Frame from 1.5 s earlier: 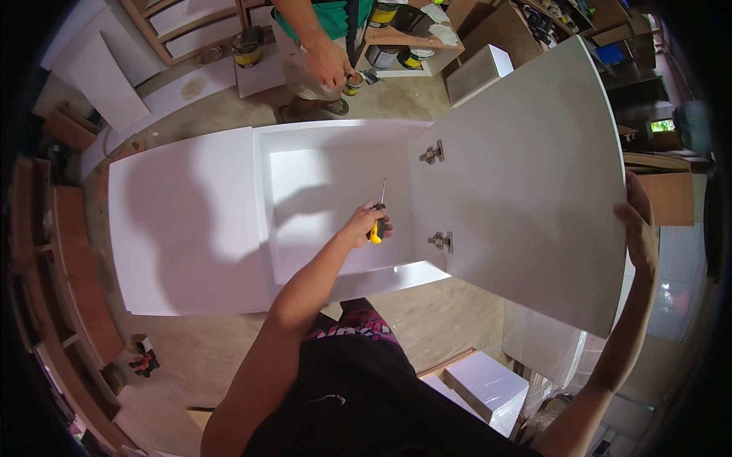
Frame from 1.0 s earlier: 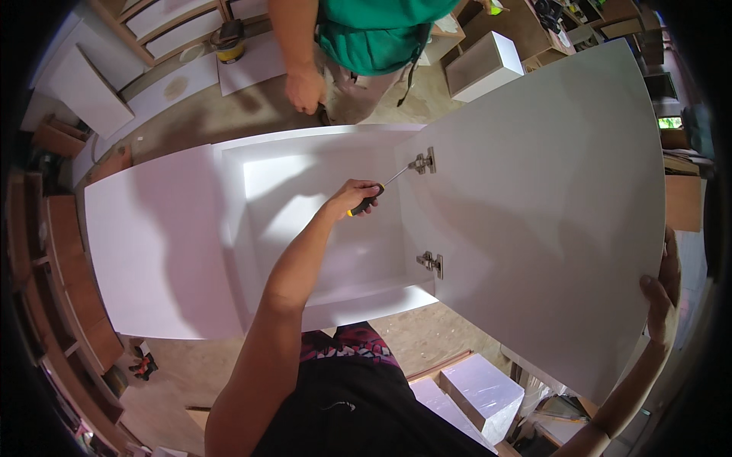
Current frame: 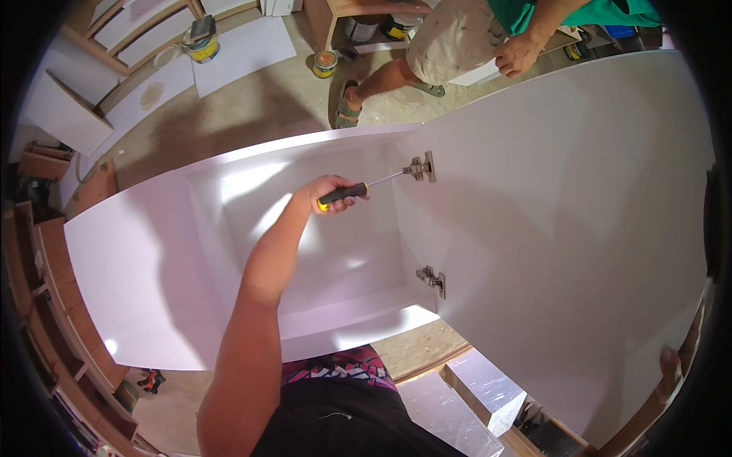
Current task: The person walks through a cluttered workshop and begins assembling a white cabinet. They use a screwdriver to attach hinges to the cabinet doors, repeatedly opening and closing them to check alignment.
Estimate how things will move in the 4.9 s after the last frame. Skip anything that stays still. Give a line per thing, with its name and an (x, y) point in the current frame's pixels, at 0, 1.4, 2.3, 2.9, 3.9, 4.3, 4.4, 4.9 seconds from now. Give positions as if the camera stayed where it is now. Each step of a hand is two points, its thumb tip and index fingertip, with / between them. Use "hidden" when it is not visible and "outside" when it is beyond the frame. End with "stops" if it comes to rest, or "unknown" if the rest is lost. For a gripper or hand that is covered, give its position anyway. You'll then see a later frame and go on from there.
yellow and black screwdriver: (359, 189) (361, 196) (364, 229) (365, 195) (370, 258) (378, 289) stops
white cabinet door: (572, 234) (569, 247) (566, 246) (564, 245) (568, 254) (563, 261) stops
left hand: (355, 184)/(367, 198) (353, 208)/(358, 200) (363, 240)/(365, 230) (362, 194)/(366, 192) (362, 259)/(370, 248) (371, 295)/(379, 282) stops
right hand: (669, 356)/(691, 298) (664, 356)/(695, 286) (670, 338)/(702, 276) (657, 368)/(689, 293) (670, 337)/(698, 277) (669, 335)/(701, 278) (670, 335)/(701, 276) (671, 342)/(694, 275)

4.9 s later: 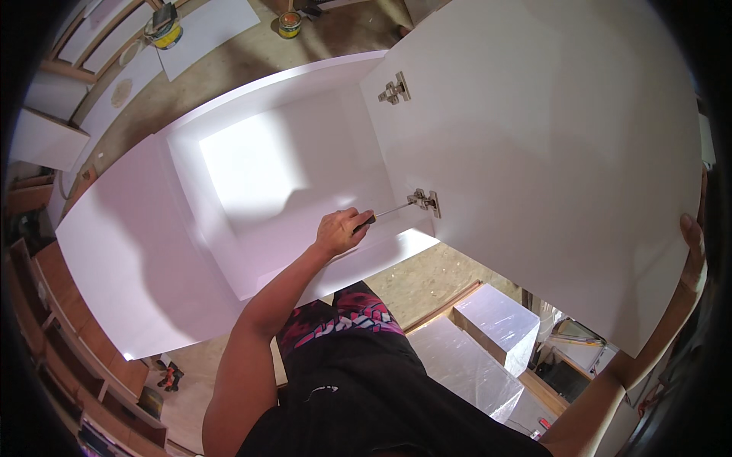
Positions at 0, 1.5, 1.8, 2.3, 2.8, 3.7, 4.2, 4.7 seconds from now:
yellow and black screwdriver: (371, 219) (260, 260) (174, 320) (177, 373) (163, 359) (274, 385) (265, 371) (330, 319)
white cabinet door: (552, 158) (478, 176) (307, 189) (308, 176) stops
left hand: (366, 228)/(370, 213) (257, 266)/(266, 260) (174, 329)/(181, 317) (176, 378)/(182, 371) (165, 365)/(169, 359) (282, 382)/(274, 383) (275, 375)/(265, 369) (346, 324)/(337, 325)
right hand: (685, 222)/(691, 163) (544, 345)/(637, 198) (197, 288)/(186, 235) (206, 243)/(194, 204) (304, 273)/(301, 240) (299, 315)/(279, 292) (304, 319)/(297, 298) (447, 301)/(446, 302)

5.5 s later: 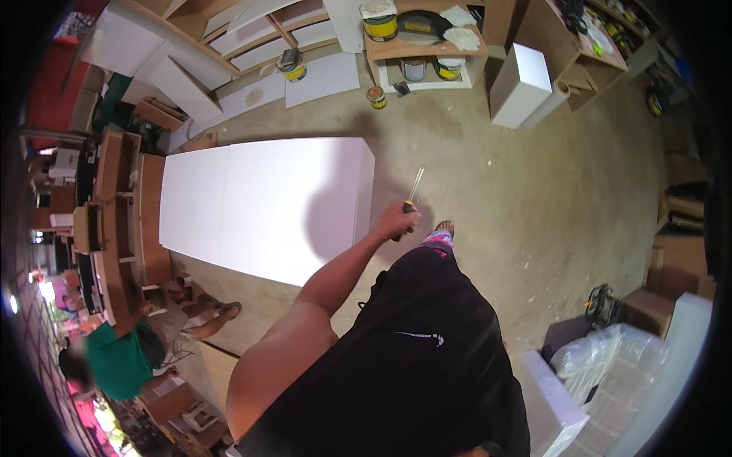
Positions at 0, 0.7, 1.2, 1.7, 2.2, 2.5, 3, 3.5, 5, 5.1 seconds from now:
yellow and black screwdriver: (407, 207) (376, 175) (363, 164) (278, 175) (279, 165) (246, 132) (199, 144) (185, 175) (211, 159) (212, 158)
left hand: (413, 214)/(410, 215) (388, 173)/(388, 178) (367, 150)/(371, 156) (274, 162)/(281, 166) (272, 154)/(280, 160) (242, 128)/(247, 131) (193, 141)/(199, 150) (255, 146)/(261, 149) (204, 155)/(210, 153) (204, 155)/(210, 153)
right hand: (487, 335)/(486, 334) (523, 131)/(520, 130) (441, 64)/(439, 64) (359, 48)/(359, 50) (289, 79)/(290, 80) (248, 97)/(249, 97) (205, 126)/(209, 143) (190, 167)/(192, 167) (203, 157)/(217, 153) (205, 155)/(220, 150)

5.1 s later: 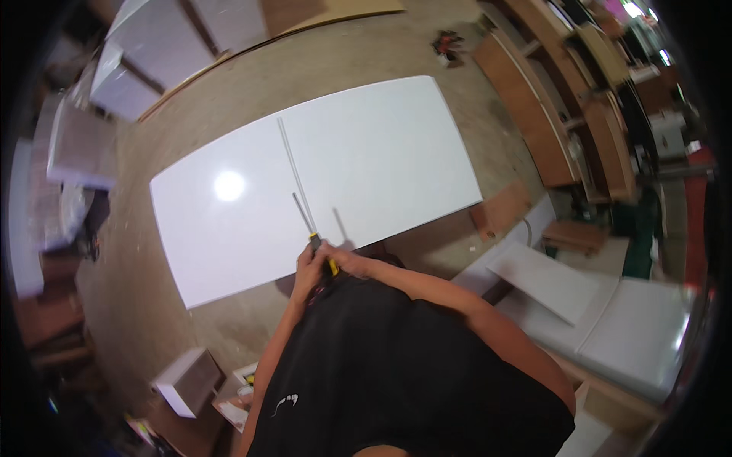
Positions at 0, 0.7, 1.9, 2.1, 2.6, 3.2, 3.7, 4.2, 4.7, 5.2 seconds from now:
yellow and black screwdriver: (316, 241) (292, 253) (298, 317) (280, 317) (239, 341) (234, 327) (240, 307) (309, 232) (416, 188) (424, 188)
white cabinet door: (381, 158) (381, 158) (381, 158) (381, 158) (381, 158) (382, 155) (381, 156) (483, 100) (529, 114) (529, 121)
left hand: (325, 244)/(329, 246) (300, 250)/(299, 255) (306, 313)/(308, 316) (288, 316)/(291, 320) (247, 340)/(250, 345) (241, 327)/(244, 331) (247, 308)/(250, 311) (312, 243)/(310, 235) (415, 194)/(412, 188) (421, 195)/(421, 186)
right hand: (327, 243)/(316, 255) (468, 200)/(466, 194) (408, 243)/(405, 243) (387, 249)/(388, 251) (358, 230)/(358, 244) (370, 221)/(359, 230) (373, 224)/(359, 234) (528, 210)/(509, 208) (588, 188)/(566, 192) (587, 185)/(569, 189)

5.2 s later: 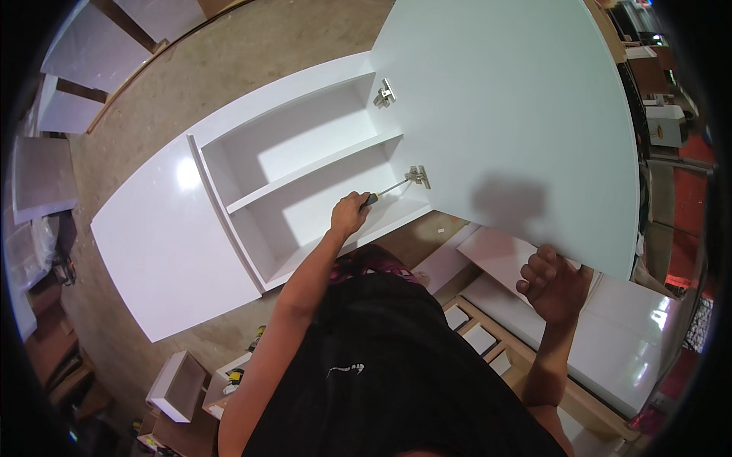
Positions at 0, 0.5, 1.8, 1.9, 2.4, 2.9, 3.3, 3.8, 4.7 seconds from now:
yellow and black screwdriver: (372, 199) (373, 198) (373, 203) (372, 201) (375, 205) (373, 202) (371, 198) (361, 210) (241, 377)
white cabinet door: (509, 131) (502, 124) (511, 110) (510, 109) (508, 110) (505, 108) (507, 108) (494, 122) (314, 167)
left hand: (368, 209)/(368, 197) (370, 208)/(369, 196) (376, 204)/(368, 209) (375, 203)/(369, 208) (375, 201)/(373, 209) (373, 200)/(369, 205) (373, 200)/(368, 200) (365, 200)/(362, 215) (231, 371)/(245, 374)
right hand: (580, 250)/(554, 260) (576, 253)/(554, 262) (579, 252)/(562, 256) (578, 252)/(561, 258) (574, 256)/(559, 262) (573, 256)/(557, 259) (575, 257)/(557, 258) (562, 272)/(542, 271) (296, 264)/(300, 259)

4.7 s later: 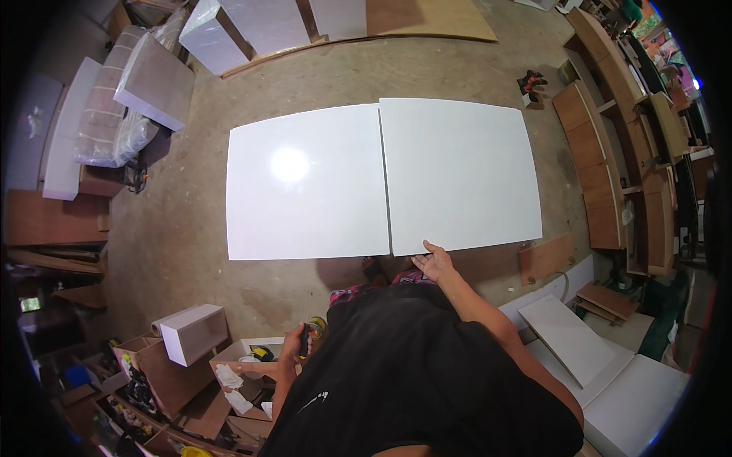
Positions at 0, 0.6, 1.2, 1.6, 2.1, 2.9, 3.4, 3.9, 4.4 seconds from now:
yellow and black screwdriver: (307, 331) (315, 326) (342, 327) (331, 319) (286, 349) (307, 320) (300, 320) (329, 266) (470, 220)
left hand: (300, 321)/(312, 330) (318, 321)/(321, 329) (352, 321)/(354, 323) (341, 320)/(340, 319) (294, 353)/(292, 353) (313, 324)/(313, 324) (308, 321)/(306, 325) (340, 271)/(340, 279) (362, 253)/(366, 253)
right hand: (425, 240)/(422, 243) (470, 244)/(470, 244) (438, 260)/(438, 254) (410, 273)/(413, 274) (429, 239)/(404, 246) (429, 280)/(430, 281) (404, 282)/(408, 282) (348, 292)/(341, 273) (465, 242)/(467, 235)

